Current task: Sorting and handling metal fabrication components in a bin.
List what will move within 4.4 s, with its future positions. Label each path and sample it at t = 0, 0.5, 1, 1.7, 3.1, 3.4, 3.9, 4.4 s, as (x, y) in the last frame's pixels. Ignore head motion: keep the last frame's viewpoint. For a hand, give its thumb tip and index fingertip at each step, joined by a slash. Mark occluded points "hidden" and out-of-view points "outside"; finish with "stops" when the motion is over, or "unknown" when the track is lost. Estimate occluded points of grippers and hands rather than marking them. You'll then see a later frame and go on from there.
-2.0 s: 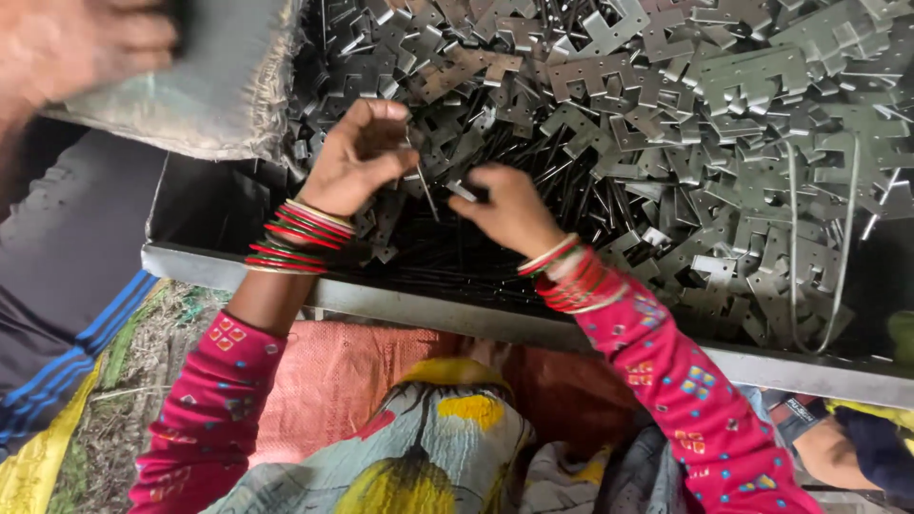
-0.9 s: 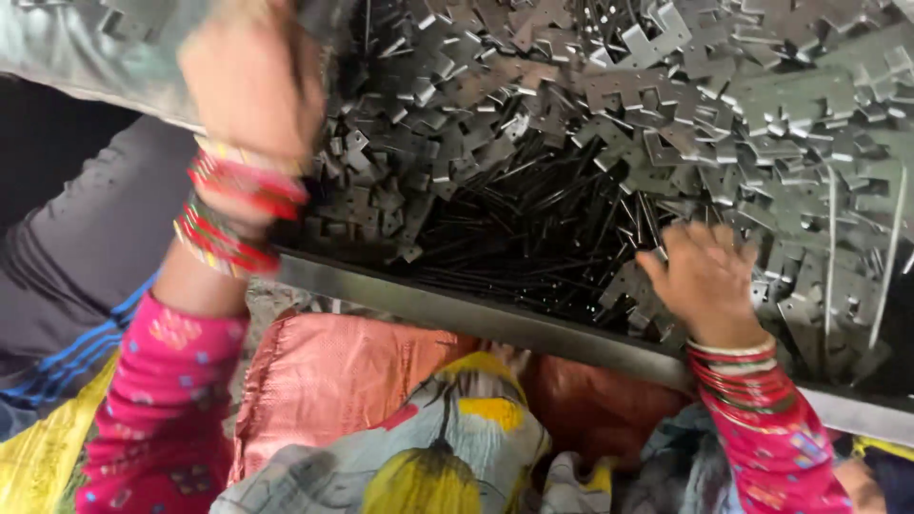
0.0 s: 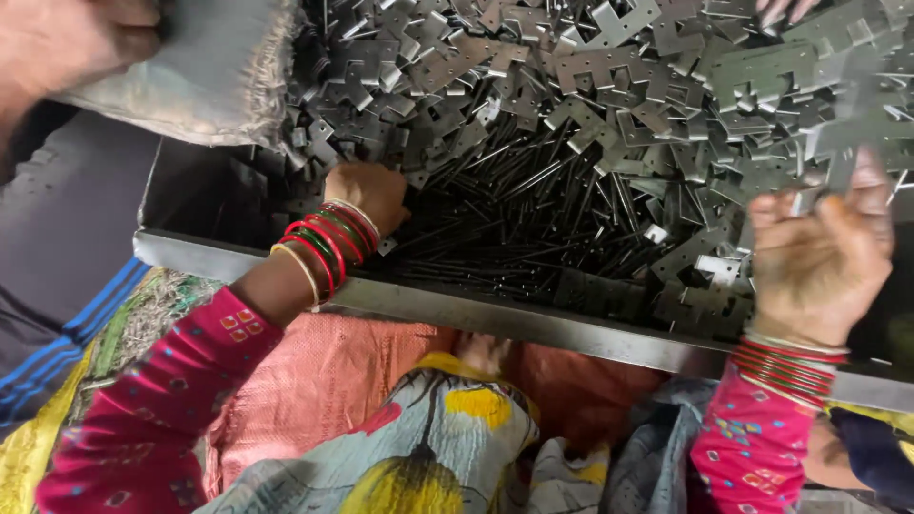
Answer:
steel hinge leaf: (848, 131) (551, 193) (523, 204) (639, 211) hidden (125, 24) stops
steel hinge leaf: hidden hidden (422, 200) (438, 175) hidden hidden hidden hidden
steel hinge leaf: hidden hidden hidden hidden (600, 250) (645, 211) (668, 210) (479, 236)
left hand: (402, 209)/(386, 201) (400, 222)/(383, 212) (411, 227)/(394, 212) (423, 161)/(432, 162) (171, 29)/outside (413, 155)/(413, 132) (411, 159)/(420, 146) (433, 177)/(430, 146)
right hand: (826, 205)/(841, 179) (558, 205)/(562, 193) (545, 203)/(546, 200) (669, 147)/(639, 153) (625, 244)/(633, 235) (693, 218)/(688, 219) (682, 195)/(646, 190) (501, 245)/(492, 231)

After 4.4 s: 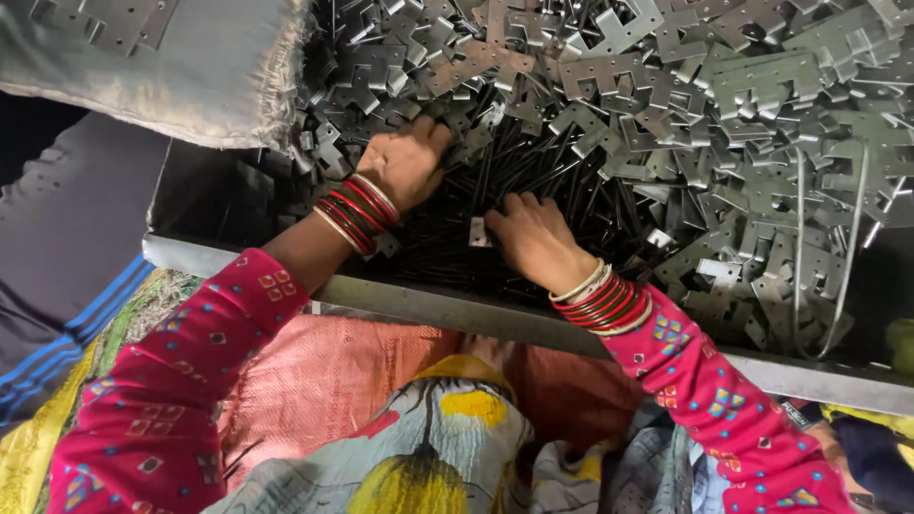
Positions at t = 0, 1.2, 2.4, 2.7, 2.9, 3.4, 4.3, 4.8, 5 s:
steel hinge leaf: (483, 231) (531, 176) (470, 63) hidden hidden hidden hidden hidden hidden
steel hinge leaf: hidden (516, 175) (465, 69) hidden hidden hidden hidden hidden hidden
steel hinge leaf: hidden hidden (659, 194) (674, 208) (658, 214) (806, 214) (518, 208) (618, 192) (554, 167)
steel hinge leaf: hidden hidden hidden hidden hidden hidden (429, 163) (442, 138) hidden
left hand: (438, 172)/(435, 142) (501, 226)/(511, 177) (419, 122)/(451, 63) unknown
right hand: (505, 240)/(496, 226) (516, 199)/(535, 168) (732, 171)/(709, 163) (734, 204)/(719, 188) (715, 210)/(697, 195) (875, 207)/(835, 216) (525, 228)/(540, 216) (623, 160)/(598, 156) (533, 176)/(515, 165)

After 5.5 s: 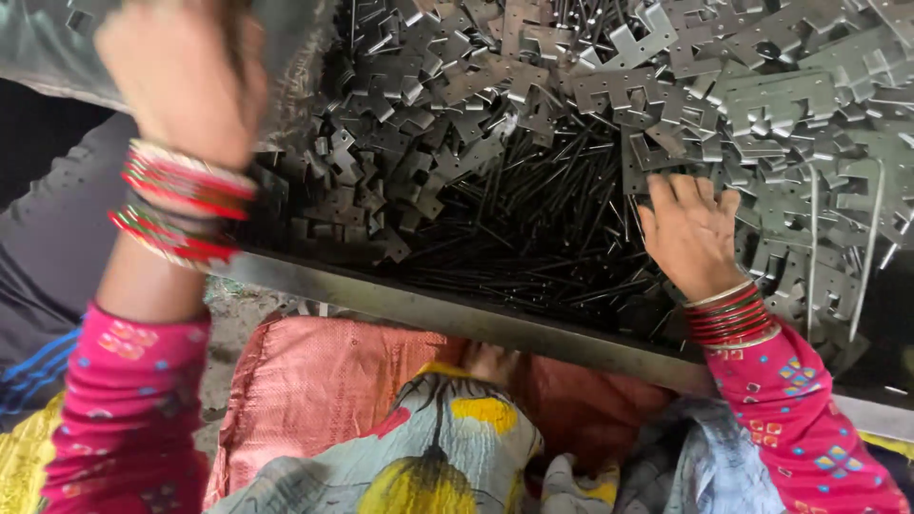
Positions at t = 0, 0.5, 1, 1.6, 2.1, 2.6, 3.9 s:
steel hinge leaf: (377, 113) (163, 29) hidden hidden hidden hidden hidden
steel hinge leaf: (638, 164) (604, 176) (773, 137) (577, 164) (637, 195) hidden hidden
steel hinge leaf: hidden hidden hidden (471, 159) (516, 136) hidden hidden
left hand: (237, 34)/(232, 30) (409, 122)/(404, 86) (446, 159)/(455, 140) (447, 162)/(448, 146) (497, 154)/(500, 123) (277, 64)/(277, 29) (453, 155)/(454, 154)
right hand: (642, 212)/(656, 181) (600, 205)/(602, 178) (772, 169)/(767, 140) (586, 188)/(602, 172) (634, 163)/(605, 157) (638, 167)/(673, 153) (746, 149)/(717, 130)

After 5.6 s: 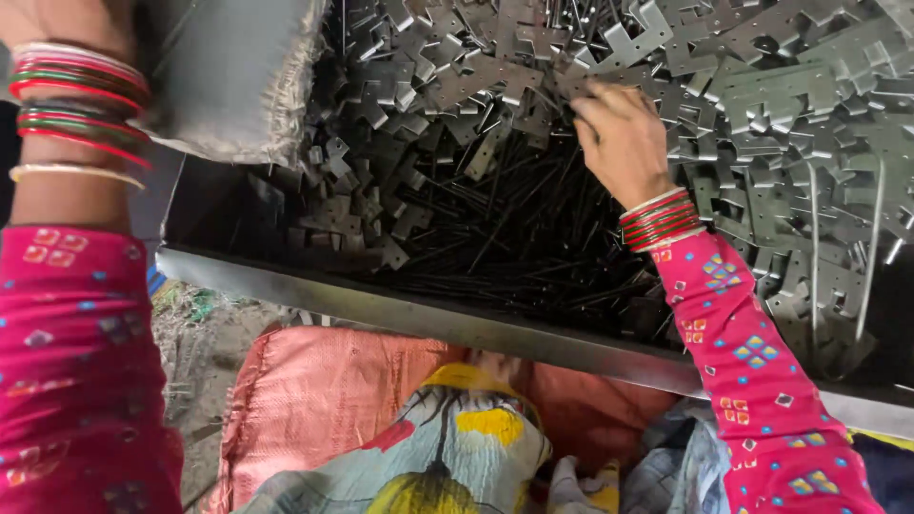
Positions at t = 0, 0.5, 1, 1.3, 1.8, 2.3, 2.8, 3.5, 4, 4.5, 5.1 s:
steel hinge leaf: hidden hidden (794, 114) (656, 77) (728, 52) (627, 113) (458, 63) (163, 18) hidden hidden hidden
steel hinge leaf: hidden hidden hidden (484, 125) (481, 132) (481, 79) (447, 82) hidden hidden hidden hidden
steel hinge leaf: hidden hidden hidden hidden hidden hidden hidden (568, 99) (750, 124) (563, 132) (553, 122)
steel hinge leaf: hidden hidden hidden hidden hidden hidden hidden hidden (518, 94) (468, 146) (473, 171)
right hand: (580, 123)/(579, 100) (578, 124)/(583, 113) (884, 76)/(834, 61) (621, 80)/(615, 87) (688, 49)/(680, 59) (614, 89)/(597, 86) (542, 113)/(554, 88) (594, 88)/(599, 75) (831, 85)/(781, 78) (561, 136)/(578, 131) (539, 130)/(561, 122)

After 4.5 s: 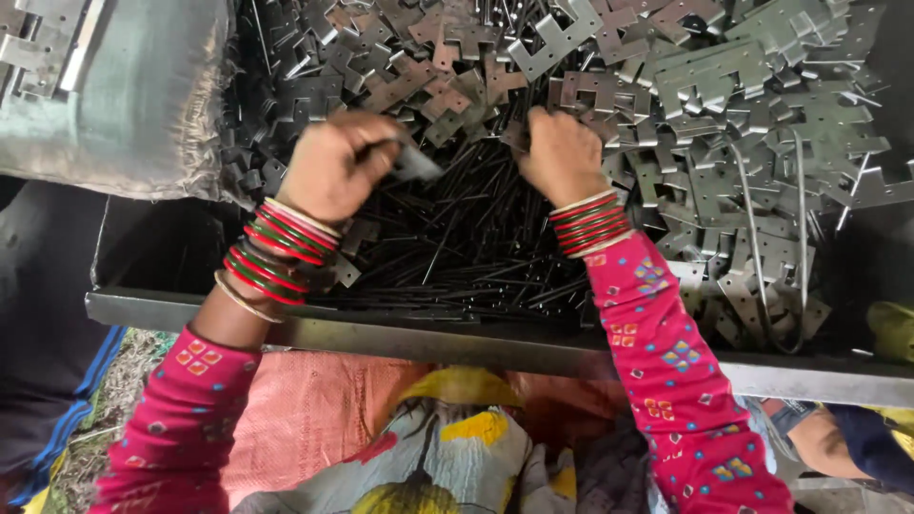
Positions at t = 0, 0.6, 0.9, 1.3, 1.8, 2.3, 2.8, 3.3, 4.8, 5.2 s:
steel hinge leaf: (518, 131) (508, 121) (495, 121) (644, 84) (443, 132) hidden hidden hidden hidden hidden
steel hinge leaf: (414, 160) (430, 180) (444, 171) (371, 125) (421, 129) hidden hidden hidden hidden hidden
steel hinge leaf: hidden hidden hidden hidden hidden hidden (614, 42) (776, 97) (512, 144) (452, 114)
left hand: (388, 148)/(400, 136) (420, 191)/(416, 182) (412, 156)/(428, 172) (366, 113)/(376, 104) (418, 169)/(418, 129) (124, 35)/(110, 22) (142, 70)/(117, 37) (478, 132)/(473, 93) (477, 133)/(460, 105) (429, 148)/(423, 97)
right hand: (517, 136)/(534, 128) (495, 131)/(517, 120) (493, 137)/(509, 120) (619, 52)/(614, 61) (448, 108)/(434, 102) (556, 100)/(568, 83) (593, 50)/(606, 48) (873, 46)/(799, 30) (519, 95)/(496, 102) (586, 135)/(619, 110)

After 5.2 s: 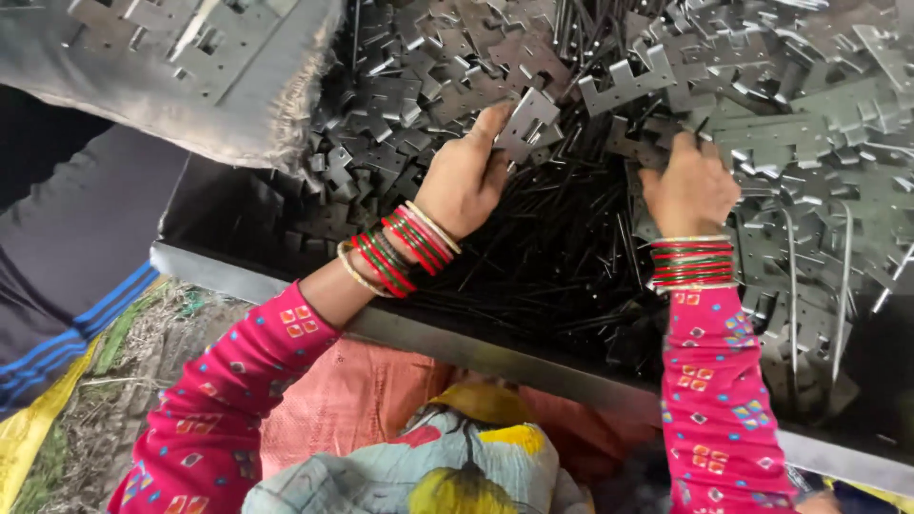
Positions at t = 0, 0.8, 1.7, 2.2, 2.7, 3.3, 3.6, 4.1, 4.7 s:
steel hinge leaf: (640, 143) (664, 162) (569, 163) (635, 147) (683, 177) (524, 168) (543, 190) hidden hidden
steel hinge leaf: hidden hidden hidden (474, 133) (477, 97) (518, 171) (537, 192) hidden hidden
steel hinge leaf: hidden hidden hidden (466, 183) (519, 219) stops
steel hinge leaf: hidden hidden hidden hidden hidden hidden (622, 152) (634, 173) (629, 174)
right hand: (637, 169)/(673, 150) (719, 145)/(715, 137) (581, 173)/(593, 160) (610, 166)/(620, 157) (676, 142)/(664, 144) (596, 178)/(606, 170) (610, 194)/(639, 172) (672, 171)/(678, 166) (638, 162)/(635, 158)

